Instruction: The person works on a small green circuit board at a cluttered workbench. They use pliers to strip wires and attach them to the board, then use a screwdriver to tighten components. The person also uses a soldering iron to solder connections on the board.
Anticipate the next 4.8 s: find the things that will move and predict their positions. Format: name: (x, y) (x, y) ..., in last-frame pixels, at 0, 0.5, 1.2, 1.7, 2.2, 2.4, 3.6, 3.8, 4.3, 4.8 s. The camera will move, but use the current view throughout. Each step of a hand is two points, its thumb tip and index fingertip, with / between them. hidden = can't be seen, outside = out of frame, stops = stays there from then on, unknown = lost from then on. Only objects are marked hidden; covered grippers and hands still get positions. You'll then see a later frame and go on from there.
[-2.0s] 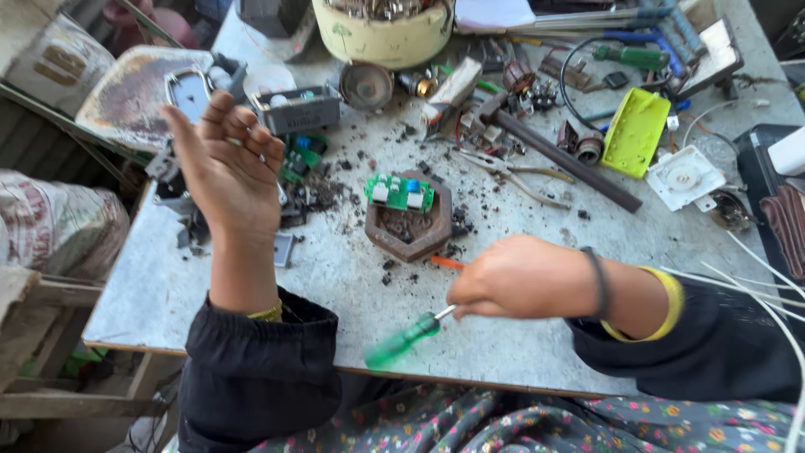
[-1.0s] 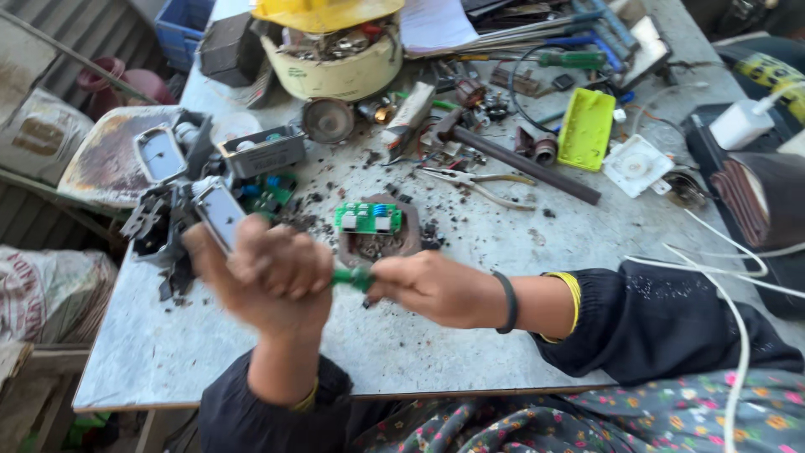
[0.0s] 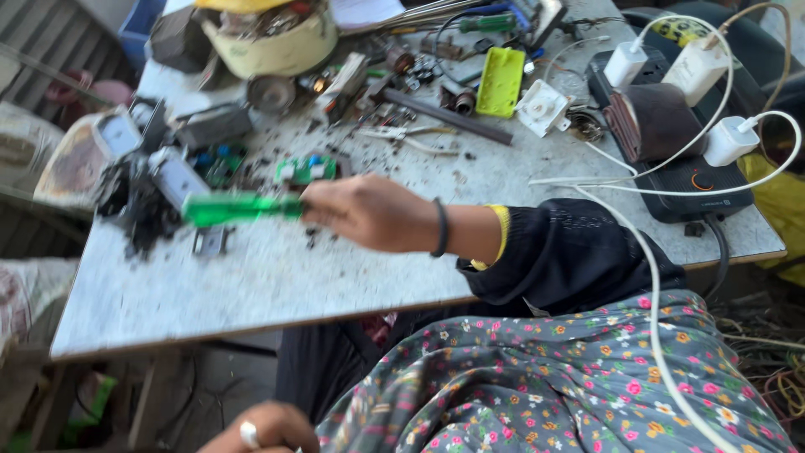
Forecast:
translucent green-handled screwdriver: (287, 206) (342, 182) (402, 156) stops
small green circuit board with blue coil: (308, 169) (308, 169) hidden hidden (300, 168) (308, 165) (272, 144) (264, 142) (256, 143) (259, 147)
thin orange stick tool: (397, 243) (397, 243) (397, 243) (397, 243) (424, 245) (420, 211) (329, 147) stops
left hand: outside/(273, 447) outside outside (332, 195)/(325, 179) (293, 162)/(287, 138) (302, 175)/(294, 135) (244, 116)/(257, 112) (243, 114)/(245, 107) stops
right hand: (314, 224)/(309, 212) (373, 171)/(375, 186) (438, 150)/(429, 149) (416, 214)/(398, 206) (385, 214)/(376, 200) (390, 191)/(382, 177) (329, 72)/(326, 68) (370, 91)/(365, 85) (394, 90)/(390, 96) (392, 101)/(389, 93)

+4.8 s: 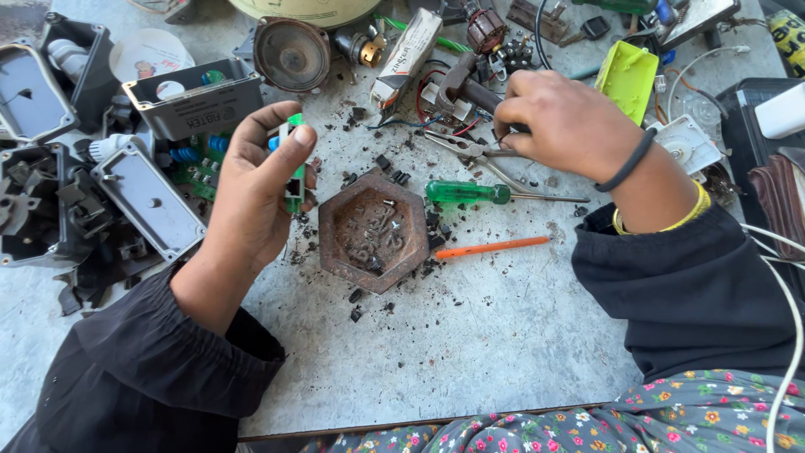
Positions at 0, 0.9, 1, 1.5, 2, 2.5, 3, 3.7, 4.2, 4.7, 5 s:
small green circuit board with blue coil: (296, 164) (304, 153) (301, 146) (317, 156) (333, 166) (313, 156) (295, 164) (312, 172) (311, 169) (307, 169) (303, 196)
metal needle-nose pliers: (481, 151) (483, 164) (478, 159) (472, 142) (425, 210) (417, 201) (417, 210) (393, 210) (401, 217) (417, 226) (412, 245)
left hand: (303, 132)/(295, 108) (312, 140)/(311, 103) (316, 145)/(313, 106) (327, 165)/(332, 133) (350, 184)/(346, 151) (337, 184)/(325, 137) (334, 190)/(313, 152) (290, 165)/(319, 146) (299, 166)/(318, 143) (315, 182)/(321, 160) (296, 209)/(320, 192)
right hand: (508, 138)/(506, 124) (497, 178)/(500, 147) (493, 177)/(496, 147) (483, 156)/(468, 130) (435, 230)/(415, 194) (439, 215)/(424, 189) (427, 235)/(437, 215) (439, 226)/(401, 235) (436, 235)/(412, 248) (446, 229)/(456, 260) (448, 244)/(454, 279)

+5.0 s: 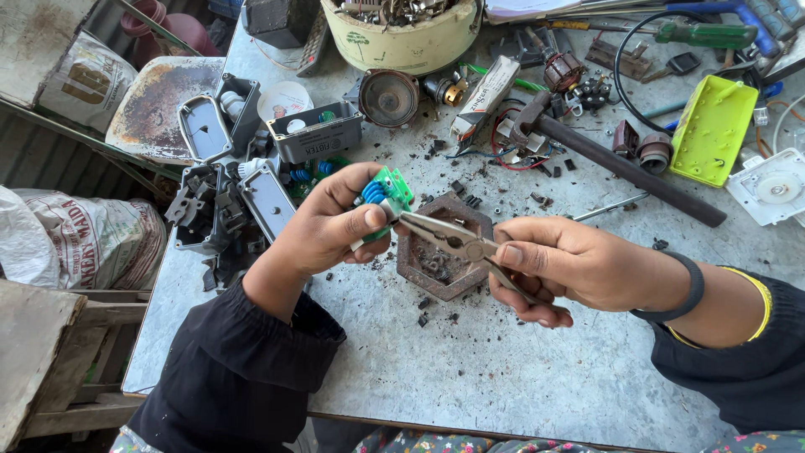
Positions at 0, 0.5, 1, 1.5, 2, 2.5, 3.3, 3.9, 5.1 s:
small green circuit board with blue coil: (382, 201) (383, 210) (385, 188) (383, 182) (381, 182) (386, 190) (383, 196) (370, 185) (393, 201)
metal needle-nose pliers: (475, 249) (478, 253) (463, 231) (464, 225) (463, 223) (464, 229) (471, 243) stops
left hand: (376, 211)/(396, 199) (364, 221)/(396, 204) (376, 192)/(392, 173) (384, 190)/(390, 162) (373, 184)/(386, 161) (382, 197)/(389, 169) (371, 188)/(399, 183) (388, 206)/(376, 165) (385, 201)/(414, 198)
right hand: (509, 249)/(515, 283) (510, 253)/(505, 288) (498, 244)/(463, 249) (492, 237)/(471, 255) (493, 239)/(466, 249) (488, 242)/(471, 263) (504, 239)/(498, 275) (508, 241)/(500, 278) (528, 229)/(520, 265)

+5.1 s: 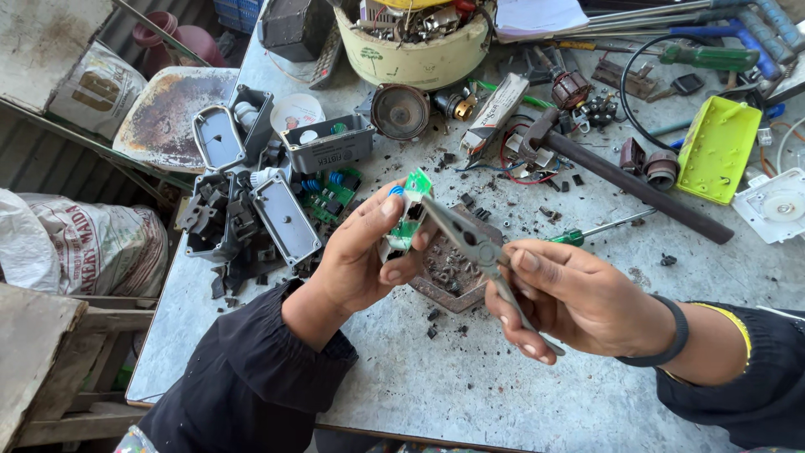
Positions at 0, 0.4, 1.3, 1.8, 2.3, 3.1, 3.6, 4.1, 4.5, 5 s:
small green circuit board with blue coil: (406, 213) (407, 209) (406, 206) (398, 208) (403, 217) (392, 186) (399, 200) (406, 207) (409, 200) (412, 197)
metal needle-nose pliers: (485, 255) (517, 233) (488, 244) (498, 242) (503, 245) (498, 245) (503, 226) stops
left hand: (400, 212)/(426, 210) (396, 195)/(422, 202) (404, 216)/(412, 192) (419, 237)/(410, 192) (419, 249)/(416, 201) (389, 203)/(406, 172) (388, 183)/(422, 161) (402, 194)/(431, 173) (418, 200)/(428, 178) (422, 202)/(420, 163)
right hand: (538, 244)/(528, 279) (575, 239)/(540, 269) (519, 255)/(487, 270) (519, 265)/(516, 280) (515, 269)/(533, 258) (524, 257)/(516, 281) (514, 246)/(512, 239) (511, 258)/(519, 241) (507, 254)/(526, 237) (508, 242)/(518, 242)

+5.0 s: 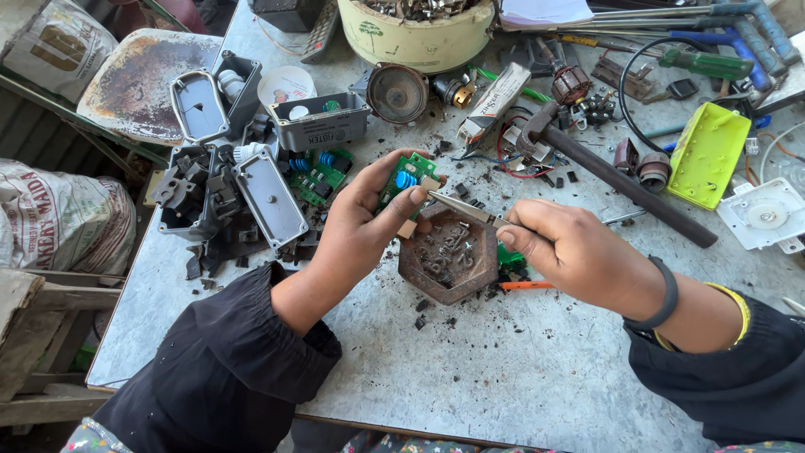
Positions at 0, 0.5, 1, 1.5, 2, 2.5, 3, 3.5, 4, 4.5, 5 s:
translucent green-handled screwdriver: (512, 255) (512, 255) (512, 255) (512, 255) (512, 255) (512, 255) (512, 255) (512, 255) (512, 255) (552, 237) (563, 200)
small green circuit board with blue coil: (409, 186) (399, 187) (401, 192) (404, 195) (396, 186) (400, 190) (400, 196) (400, 188) (384, 184) (372, 182) (361, 195)
metal needle-nose pliers: (494, 221) (487, 220) (486, 226) (489, 228) (484, 222) (484, 226) (486, 233) (487, 220) (522, 187) (511, 186) (511, 186)
left hand: (419, 192)/(417, 152) (422, 205)/(433, 156) (421, 216)/(434, 164) (425, 218)/(438, 167) (419, 208)/(422, 160) (423, 216)/(434, 165) (419, 225)/(439, 169) (416, 211)/(431, 159) (376, 154)/(410, 143) (370, 165)/(390, 137) (378, 170)/(379, 154)
right hand: (504, 238)/(514, 237) (494, 239)/(509, 231) (503, 233)/(513, 261) (511, 229)/(517, 260) (502, 231)/(495, 252) (497, 242)/(506, 240) (508, 232)/(510, 270) (500, 234)/(502, 247) (524, 200)/(538, 184) (551, 248)/(548, 221) (548, 216)/(549, 187)

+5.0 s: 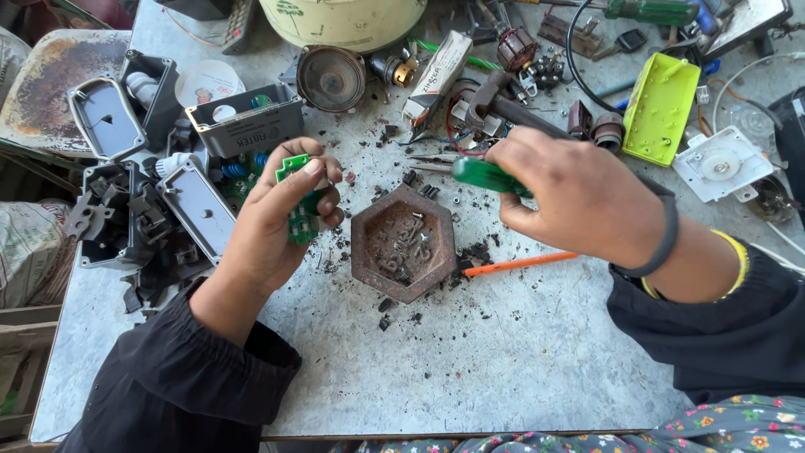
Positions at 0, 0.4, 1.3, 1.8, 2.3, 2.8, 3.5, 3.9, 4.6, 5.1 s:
translucent green-handled screwdriver: (513, 181) (498, 212) (478, 213) (473, 211) (474, 210) (477, 213) (492, 214) stops
dark green-handled screwdriver: (625, 6) (625, 6) (625, 6) (625, 6) (625, 6) (625, 6) (625, 6) (625, 6) (650, 4) (632, 39)
left hand: (313, 168)/(314, 150) (328, 177)/(331, 159) (307, 163)/(327, 165) (308, 163)/(329, 165) (309, 166)/(330, 168) (310, 169)/(329, 172) (315, 170)/(332, 172) (319, 172)/(334, 173) (317, 170)/(333, 172) (310, 169)/(328, 168)
right hand: (504, 198)/(501, 166) (489, 226)/(496, 198) (472, 226)/(484, 199) (466, 224)/(475, 196) (463, 222)/(474, 197) (462, 224)/(471, 195) (605, 56)/(617, 48) (605, 75)/(610, 49) (631, 35)/outside (641, 55)/(654, 30)

